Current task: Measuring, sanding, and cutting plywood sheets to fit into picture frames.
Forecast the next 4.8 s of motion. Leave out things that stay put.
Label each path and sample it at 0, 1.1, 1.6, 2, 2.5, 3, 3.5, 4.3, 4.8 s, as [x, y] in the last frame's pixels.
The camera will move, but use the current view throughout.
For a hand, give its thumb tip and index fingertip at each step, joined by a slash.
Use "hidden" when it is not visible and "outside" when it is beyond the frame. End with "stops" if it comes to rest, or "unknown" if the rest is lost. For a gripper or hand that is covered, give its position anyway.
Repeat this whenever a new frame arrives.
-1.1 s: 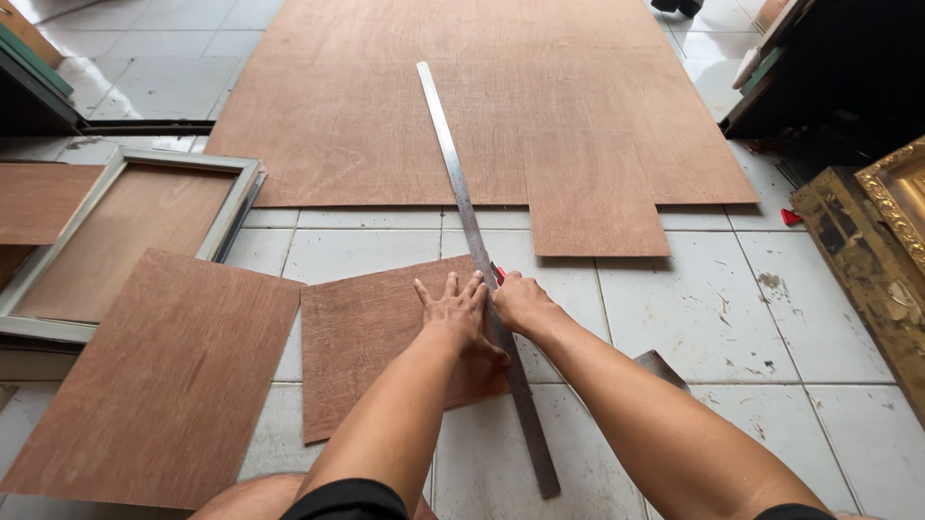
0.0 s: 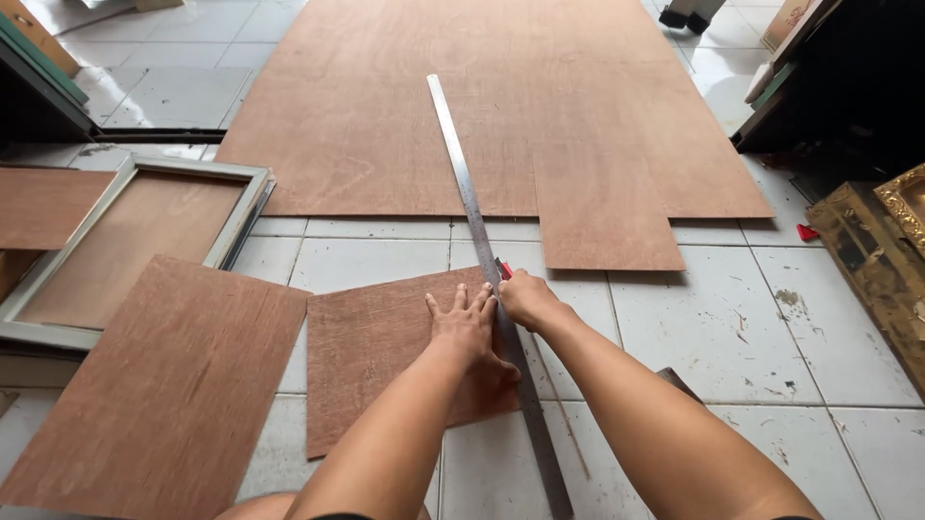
red utility knife: [504, 270] [539, 366] [560, 453] [532, 288] [520, 318] [566, 461] [518, 282] [567, 337] [506, 282]
left hand: [504, 375]/[495, 304] [515, 380]/[501, 305] [522, 384]/[496, 296] [519, 382]/[493, 306] stops
right hand: [503, 284]/[515, 292] [543, 385]/[555, 387] [566, 468]/[580, 480] [531, 303]/[534, 317] [515, 336]/[526, 343] [578, 476]/[582, 495] [520, 296]/[530, 304] [569, 356]/[570, 368] [509, 299]/[516, 305]

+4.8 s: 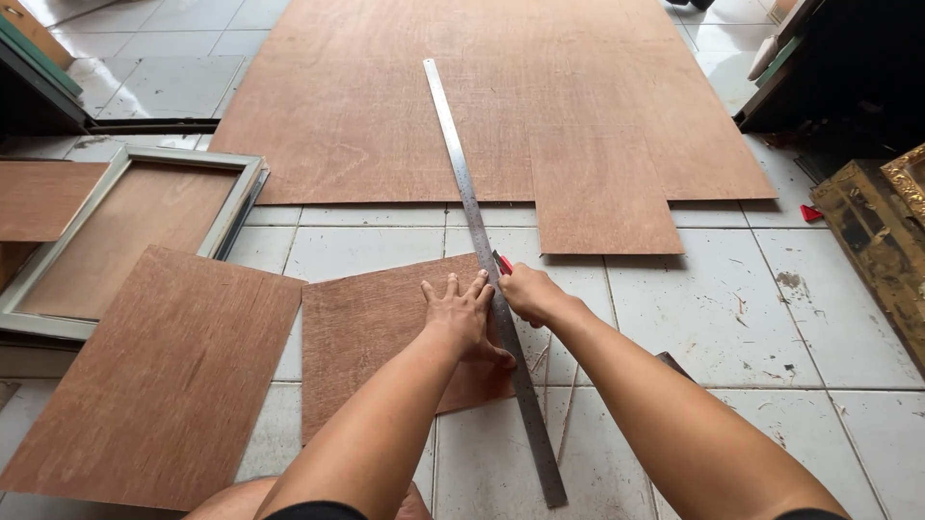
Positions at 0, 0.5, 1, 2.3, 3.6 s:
red utility knife: [503, 264] [522, 312] [514, 267] [533, 359] [572, 397]
right hand: [506, 281]/[514, 288] [525, 328]/[535, 337] [508, 276]/[524, 287] [528, 373]/[551, 383] [561, 437]/[583, 435]

